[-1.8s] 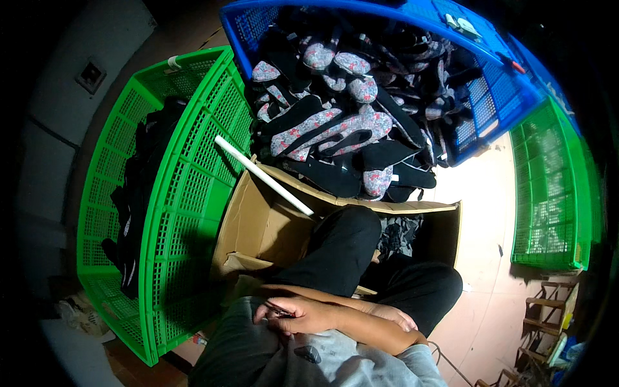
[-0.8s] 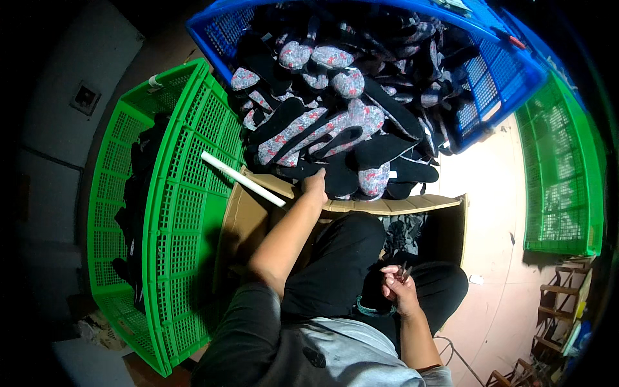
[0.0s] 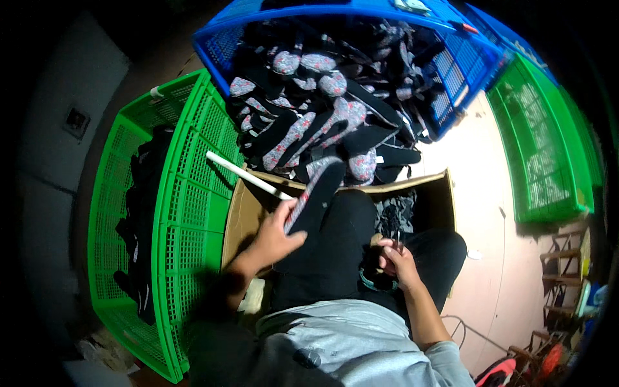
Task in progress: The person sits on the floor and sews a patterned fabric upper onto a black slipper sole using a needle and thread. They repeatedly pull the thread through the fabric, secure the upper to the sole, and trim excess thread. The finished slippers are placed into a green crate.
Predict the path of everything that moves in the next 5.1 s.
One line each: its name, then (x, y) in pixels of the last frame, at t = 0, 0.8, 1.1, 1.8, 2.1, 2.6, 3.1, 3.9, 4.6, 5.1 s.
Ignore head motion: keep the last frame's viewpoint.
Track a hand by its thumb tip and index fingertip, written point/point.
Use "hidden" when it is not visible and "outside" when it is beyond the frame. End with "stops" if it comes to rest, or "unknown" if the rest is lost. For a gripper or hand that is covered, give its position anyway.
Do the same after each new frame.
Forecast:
floral slipper with black sole: (313, 198) (343, 270) (337, 278) (328, 270) (326, 271) (328, 270) (330, 282) stops
small metal thread snips: (398, 244) (382, 258) (385, 258) (380, 264) (375, 265) (394, 259) (402, 260) (381, 274) (378, 266) (377, 265)
left hand: (303, 231)/(301, 204) (343, 285)/(347, 273) (359, 274)/(361, 264) (357, 274)/(355, 261) (354, 274)/(350, 262) (360, 274)/(363, 262) (367, 273)/(367, 265) (380, 258)/(373, 260) (383, 257)/(378, 258) (383, 257)/(377, 258)
right hand: (388, 247)/(379, 242) (372, 264)/(369, 264) (374, 263)/(369, 260) (367, 269)/(372, 272) (359, 270)/(366, 276) (378, 264)/(381, 270) (385, 261)/(389, 268) (387, 275)/(383, 279) (382, 266)/(383, 277) (381, 265)/(382, 274)

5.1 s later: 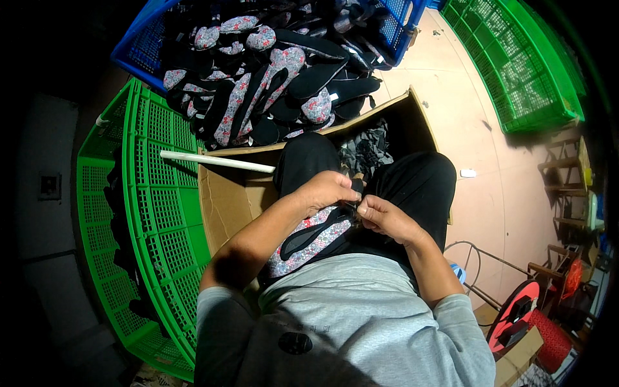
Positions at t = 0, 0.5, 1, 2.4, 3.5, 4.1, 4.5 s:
small metal thread snips: (355, 208) (360, 207) (366, 206) (330, 200) (348, 197) (344, 204) (343, 203)
left hand: (360, 197)/(354, 200) (360, 185)/(353, 191) (339, 192)/(345, 174) (315, 192)/(318, 182) (322, 204)/(314, 194) (326, 209)/(319, 200) (329, 210)/(322, 198)
right hand: (359, 207)/(364, 217) (365, 205)/(369, 215) (373, 207)/(375, 216) (333, 211)/(334, 203) (354, 196)/(352, 200) (350, 210)/(357, 206) (351, 208)/(358, 200)

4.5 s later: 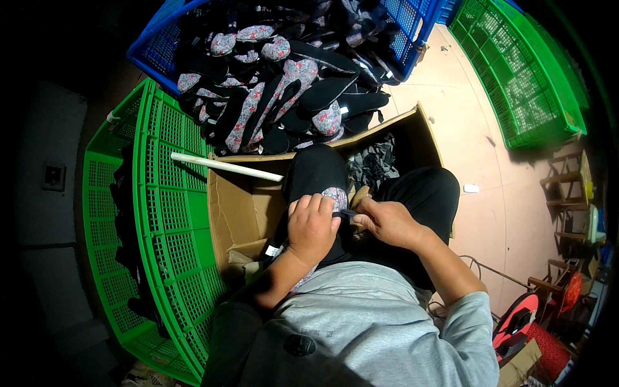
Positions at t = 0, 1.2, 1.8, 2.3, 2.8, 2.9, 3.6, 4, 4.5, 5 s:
floral slipper with black sole: (314, 239) (315, 239) (314, 238) (305, 224) (325, 221) (327, 221) (343, 207) hidden hidden hidden
small metal thread snips: (350, 214) (353, 217) (354, 212) (326, 191) (347, 187) (350, 187) hidden hidden hidden hidden
left hand: (337, 220)/(331, 208) (335, 215)/(330, 210) (335, 215)/(329, 210) (305, 199)/(304, 191) (334, 195)/(334, 188) (342, 196)/(344, 189) (378, 207)/(373, 202) (392, 207)/(384, 201) stops
right hand: (358, 219)/(365, 211) (358, 224)/(364, 221) (356, 219)/(360, 217) (312, 204)/(326, 187) (336, 203)/(350, 183) (340, 203)/(354, 184) (344, 179)/(342, 178) (348, 174)/(336, 173) (351, 177)/(338, 177) (350, 179)/(338, 178)

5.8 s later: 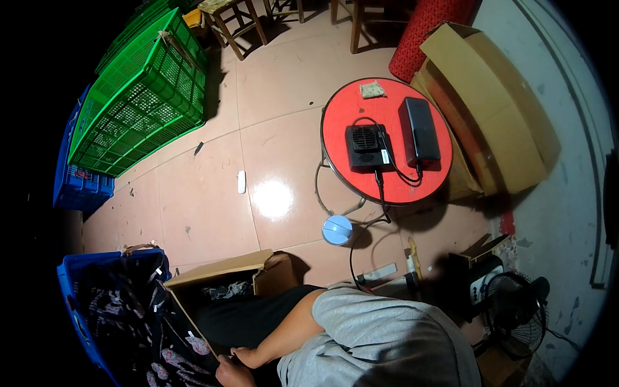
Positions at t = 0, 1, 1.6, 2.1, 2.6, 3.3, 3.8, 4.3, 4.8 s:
floral slipper with black sole: hidden (250, 372) (252, 373) (252, 373) (251, 373) (256, 373) (259, 372) (240, 368) outside
left hand: (234, 354)/(232, 361) (236, 357)/(233, 361) (236, 358)/(233, 362) (237, 357)/(234, 361) (236, 357)/(233, 361) (238, 358)/(235, 363) (238, 359)/(234, 363) (232, 366)/(224, 367) outside
right hand: (233, 354)/(235, 358) (235, 350)/(239, 355) (237, 352)/(240, 355) (237, 352)/(241, 355) (237, 353)/(239, 354) (239, 354)/(241, 354) (240, 354)/(241, 353) (237, 359)/(222, 347) outside/(201, 386)

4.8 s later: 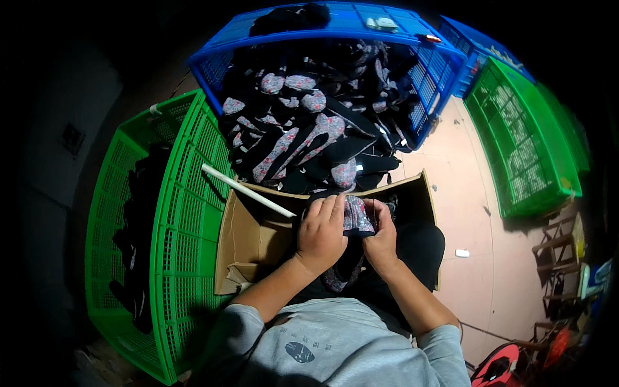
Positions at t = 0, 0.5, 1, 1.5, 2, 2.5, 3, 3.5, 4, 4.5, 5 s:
floral slipper with black sole: (350, 242) (343, 246) (342, 248) (339, 268) (335, 273) (340, 276) (334, 261) (317, 253) (313, 242) stops
small metal thread snips: (374, 213) (360, 209) (357, 204) (357, 239) (355, 241) (367, 242) (364, 233) (363, 252) (366, 255) (367, 255) (370, 251)
left hand: (337, 228)/(343, 196) (331, 221)/(336, 193) (337, 220)/(342, 201) (334, 248)/(338, 244) (332, 263)/(345, 264) (328, 266)/(350, 267) (313, 257)/(324, 247) (289, 248)/(296, 232) (282, 243)/(281, 236) (298, 237)/(298, 228) (327, 253)/(324, 240)
right hand: (357, 225)/(365, 201) (359, 226)/(358, 201) (363, 221)/(361, 203) (362, 254)/(356, 245) (350, 256)/(344, 249) (354, 255)/(349, 248) (352, 241)/(349, 237) (354, 260)/(349, 258) (353, 265)/(351, 257) (355, 263)/(353, 256) (359, 258)/(356, 252)

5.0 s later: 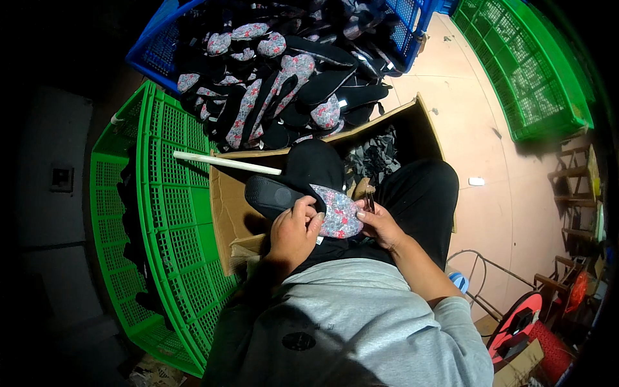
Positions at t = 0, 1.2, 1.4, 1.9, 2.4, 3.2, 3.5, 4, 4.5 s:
floral slipper with black sole: (305, 205) (304, 230) (310, 235) (310, 239) (307, 244) stops
small metal thread snips: (369, 202) (369, 216) (368, 220) (363, 222) (353, 221) (349, 225) stops
left hand: (318, 216)/(312, 202) (328, 258)/(321, 250) (336, 234)/(333, 223) (342, 218)/(340, 216) (340, 210)/(338, 210) (345, 213)/(343, 213) stops
right hand: (358, 213)/(354, 205) (353, 231)/(351, 216) (352, 234)/(350, 219) (355, 232)/(351, 221) (363, 221)/(355, 214) (354, 230)/(349, 227) stops

